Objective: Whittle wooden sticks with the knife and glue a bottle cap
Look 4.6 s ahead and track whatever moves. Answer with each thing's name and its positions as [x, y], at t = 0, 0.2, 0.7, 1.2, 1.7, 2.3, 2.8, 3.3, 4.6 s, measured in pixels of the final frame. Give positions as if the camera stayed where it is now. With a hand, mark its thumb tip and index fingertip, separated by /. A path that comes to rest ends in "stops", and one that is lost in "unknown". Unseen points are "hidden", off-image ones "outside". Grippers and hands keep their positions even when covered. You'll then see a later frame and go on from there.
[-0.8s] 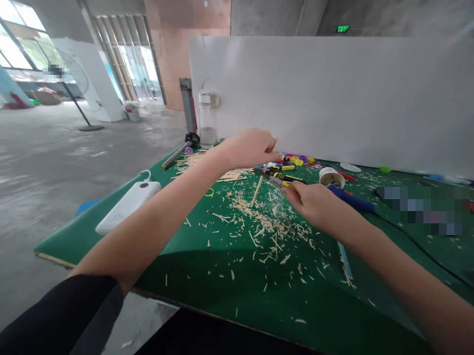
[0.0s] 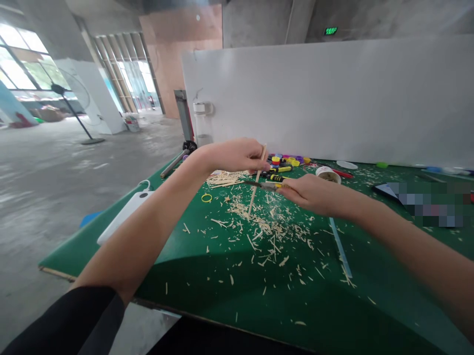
yellow utility knife: [281, 185] [284, 196] [281, 194] [279, 190] [280, 185] [280, 192] [280, 185] [281, 207] [302, 198]
thin wooden stick: [257, 180] [254, 182] [255, 181] [255, 183] [257, 181] [254, 181] [258, 182] [257, 180] [270, 167]
left hand: [269, 170]/[253, 176] [267, 170]/[252, 176] [274, 164]/[246, 167] [273, 166]/[250, 171] [273, 169]/[251, 174] [272, 164]/[248, 172] [268, 170]/[252, 177] [269, 169]/[248, 171] [270, 167]/[270, 166]
right hand: [276, 193]/[293, 202] [282, 199]/[295, 206] [278, 198]/[285, 204] [277, 194]/[290, 204] [277, 191]/[295, 200] [276, 196]/[286, 205] [277, 190]/[298, 198] [278, 206]/[303, 200] [283, 180]/[286, 183]

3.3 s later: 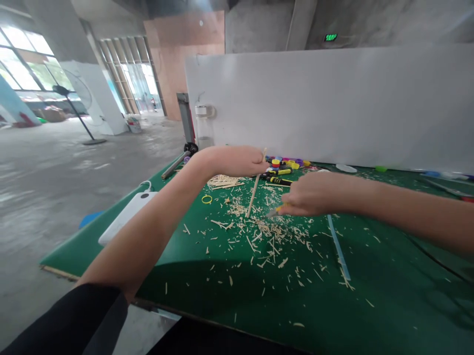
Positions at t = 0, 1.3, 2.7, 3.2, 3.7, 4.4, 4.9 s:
yellow utility knife: [280, 209] [300, 200] stops
thin wooden stick: [256, 182] [270, 170] hidden [279, 211] [273, 209] [265, 206] [264, 197]
left hand: [268, 171]/[248, 173] [269, 170]/[269, 169] [271, 127]/[272, 142] [282, 214]/[258, 218] [258, 211]/[270, 203] [260, 196]/[259, 185] [254, 185]/[249, 188]
right hand: [277, 208]/[302, 202] [282, 183]/[285, 185] unknown

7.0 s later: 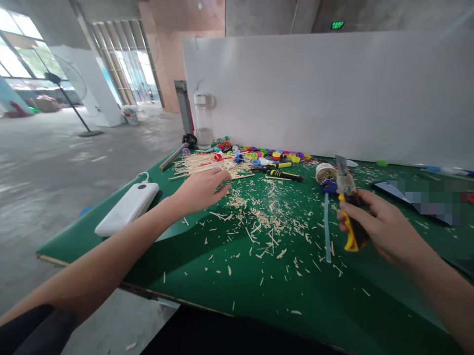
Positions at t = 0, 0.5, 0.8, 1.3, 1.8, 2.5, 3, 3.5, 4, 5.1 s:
yellow utility knife: [350, 205] [340, 212] [347, 206] [339, 209] [336, 202] [297, 208] [293, 208] [288, 213] [292, 204] [293, 204]
thin wooden stick: hidden hidden hidden [226, 194] [253, 213] [268, 201] [267, 200] [272, 203] [270, 199] [269, 199]
left hand: [229, 185]/[229, 182] [217, 172]/[217, 168] [211, 166]/[210, 163] [232, 184]/[235, 184] [256, 202]/[258, 208] [273, 189]/[272, 186] [274, 186]/[272, 181] [284, 194]/[278, 190] [279, 187]/[273, 189] [278, 186]/[275, 190]
right hand: [337, 202]/[338, 198] [328, 206]/[332, 202] [337, 202]/[340, 198] [334, 200]/[333, 201] [334, 195]/[331, 199] [294, 211]/[302, 212] [288, 210]/[296, 213] [285, 215]/[294, 217] [287, 206]/[294, 208] [289, 207]/[297, 210]

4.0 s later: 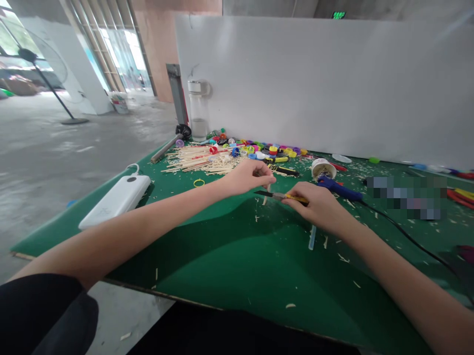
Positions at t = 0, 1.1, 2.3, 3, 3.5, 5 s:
yellow utility knife: [290, 198] [291, 198] [286, 198] [281, 201] [281, 200] [276, 210]
thin wooden stick: [267, 193] [267, 194] [267, 188] [270, 191] [269, 174] [275, 170]
left hand: [276, 181]/[271, 183] [276, 180]/[272, 184] [275, 177]/[273, 185] [274, 182]/[275, 186] [271, 183]/[266, 191] [281, 174]/[280, 174]
right hand: [284, 201]/[291, 203] [286, 201]/[294, 205] [283, 202]/[288, 203] [278, 204]/[285, 208] [280, 204]/[279, 204] [338, 194]/[330, 181]

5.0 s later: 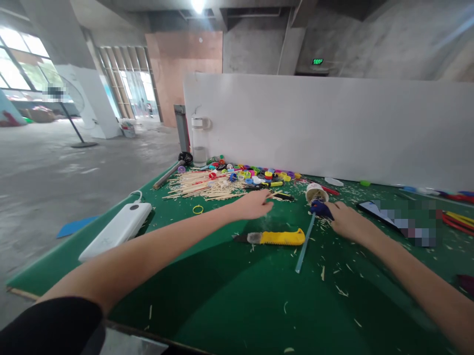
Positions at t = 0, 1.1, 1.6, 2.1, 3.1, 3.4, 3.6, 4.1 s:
thin wooden stick: [270, 198] hidden [270, 202] [274, 209] [276, 212] stops
blue hot glue gun: [321, 209] [340, 216] [330, 219] [319, 221] stops
left hand: [274, 203]/[274, 201] [307, 187]/[307, 184] [264, 200]/[266, 201] [268, 206]/[271, 211] stops
right hand: [332, 220]/[324, 206] [343, 224]/[339, 211] unknown

